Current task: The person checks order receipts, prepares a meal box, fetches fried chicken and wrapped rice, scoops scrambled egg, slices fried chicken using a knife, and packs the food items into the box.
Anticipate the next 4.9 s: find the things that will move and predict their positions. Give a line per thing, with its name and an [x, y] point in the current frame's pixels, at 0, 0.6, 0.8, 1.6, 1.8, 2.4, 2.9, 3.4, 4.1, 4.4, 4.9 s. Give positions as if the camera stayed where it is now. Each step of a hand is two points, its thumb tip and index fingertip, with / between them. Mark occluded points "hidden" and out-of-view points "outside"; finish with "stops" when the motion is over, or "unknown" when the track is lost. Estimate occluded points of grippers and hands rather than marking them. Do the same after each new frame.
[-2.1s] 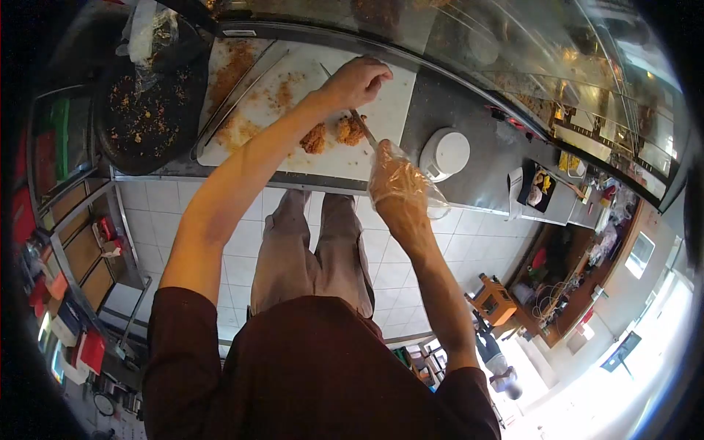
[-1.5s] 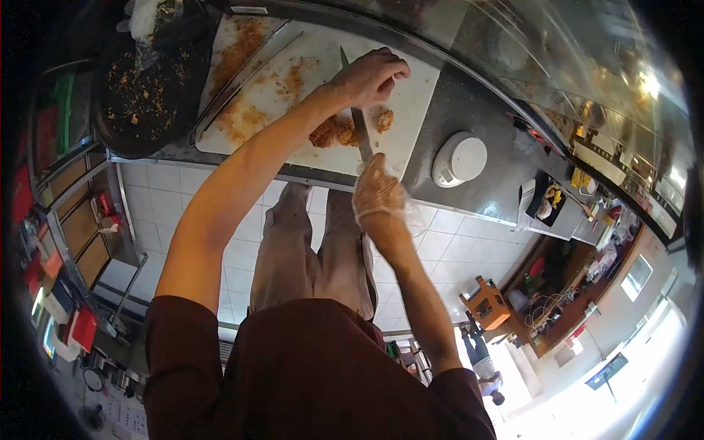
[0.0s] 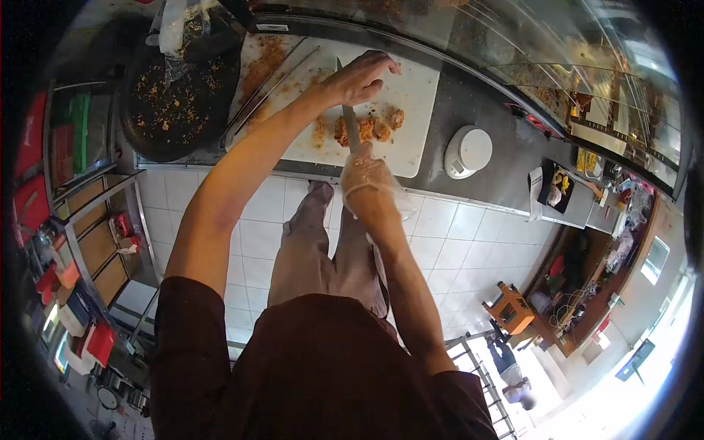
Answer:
white-handled knife: [351, 126] [382, 99] [411, 86] [428, 90] stops
fried chicken: [366, 129] [366, 129] [366, 129] [527, 181] [539, 188] [561, 201] stops
sliding glass door: [374, 13] [374, 13] [374, 13] [374, 13] [374, 13] [524, 41] [602, 109] [608, 125] [608, 125] [608, 125] hidden
left hand: [377, 83]/[393, 73] [339, 78]/[337, 63] [230, 180]/[233, 168] [288, 181]/[281, 172] [375, 177]/[361, 166] unknown
right hand: [356, 167]/[368, 162] [412, 123]/[418, 106] [425, 99]/[439, 88] [533, 191]/[526, 181] [572, 199]/[568, 202] [583, 228]/[581, 221] [587, 241]/[586, 234] [575, 231]/[581, 216] [563, 240]/[555, 224] [631, 166]/[629, 159] [602, 108]/[601, 105]

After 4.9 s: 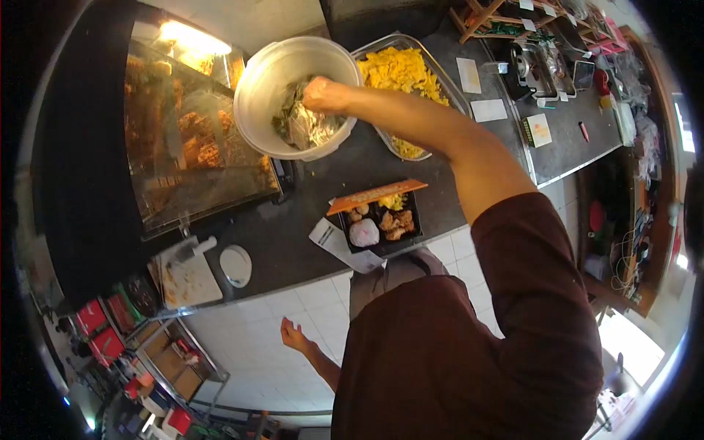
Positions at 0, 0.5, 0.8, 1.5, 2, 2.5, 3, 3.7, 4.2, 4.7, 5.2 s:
clear packet of green condiment: [308, 112] [376, 230] [381, 205] hidden hidden [363, 204] stops
orange and green sauce sachet: hidden hidden hidden hidden [487, 108] [365, 213] stops
dark sauce packet: hidden hidden hidden hidden hidden hidden hidden hidden hidden [525, 21] [409, 233]
left hand: [287, 322]/[284, 318] [344, 261]/[342, 255] [376, 225]/[369, 209] [414, 308]/[404, 310] [427, 291]/[414, 289] [362, 244]/[350, 236] [351, 302]/[338, 298] [406, 276]/[400, 272] [454, 264]/[448, 261] [452, 298]/[447, 297] [364, 309]/[362, 303]
right hand: [314, 84]/[317, 78] [382, 230]/[381, 223] [382, 205]/[385, 198] [474, 30]/[474, 28] [505, 101]/[497, 104] [387, 220]/[381, 215] [515, 219]/[515, 212] [550, 143]/[549, 140] [495, 12]/[498, 13] [535, 30]/[535, 28] [428, 224]/[424, 220]

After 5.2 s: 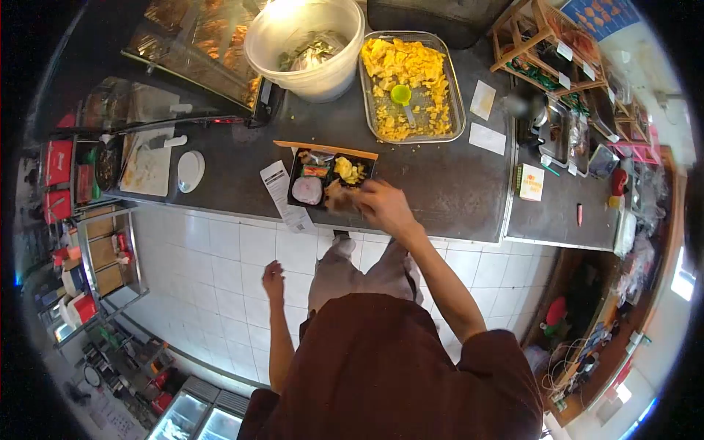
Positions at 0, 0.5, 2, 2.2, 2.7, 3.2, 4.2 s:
dark sauce packet: [344, 201] hidden hidden hidden hidden [311, 164] [311, 164]
left hand: [278, 268]/[279, 262] [251, 246]/[254, 237] [333, 205]/[334, 197] [326, 202]/[326, 191] [377, 222]/[379, 205] [377, 257]/[375, 252] [356, 224]/[354, 226]
right hand: [366, 200]/[364, 194] [325, 182]/[330, 179] [429, 234]/[434, 225] [441, 259]/[446, 251] [385, 328]/[385, 329] [416, 310]/[414, 309] [433, 316]/[437, 316]

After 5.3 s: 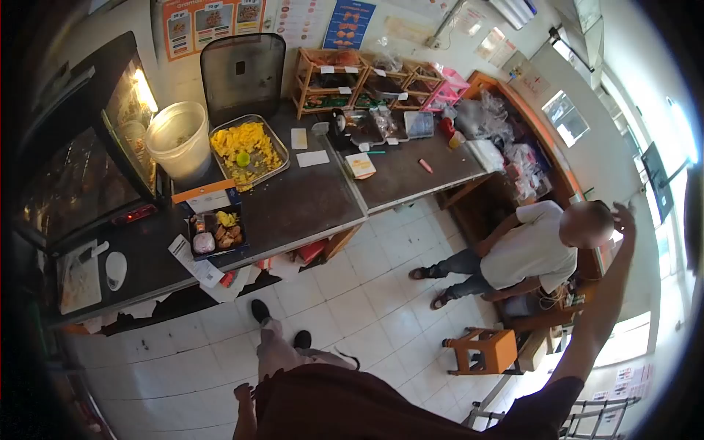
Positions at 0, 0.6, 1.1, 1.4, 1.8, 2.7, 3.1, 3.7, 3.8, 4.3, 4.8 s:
left hand: [248, 384]/[249, 384] [244, 340]/[246, 343] [266, 331]/[268, 332] [324, 289]/[326, 288] [447, 418]/[445, 419] [482, 421]/[480, 432] [486, 403]/[488, 387] [434, 313]/[471, 316] [460, 284]/[486, 291] [540, 208]/[536, 212] [569, 181]/[570, 193]
right hand: [613, 180]/[610, 176] [485, 192]/[480, 179] [357, 432]/[360, 431] [358, 407]/[362, 409] [389, 323]/[390, 319] [359, 319]/[361, 320] [377, 231]/[394, 220] [311, 236]/[316, 208] [336, 218]/[341, 192] [446, 162]/[454, 149] [550, 165]/[562, 162]

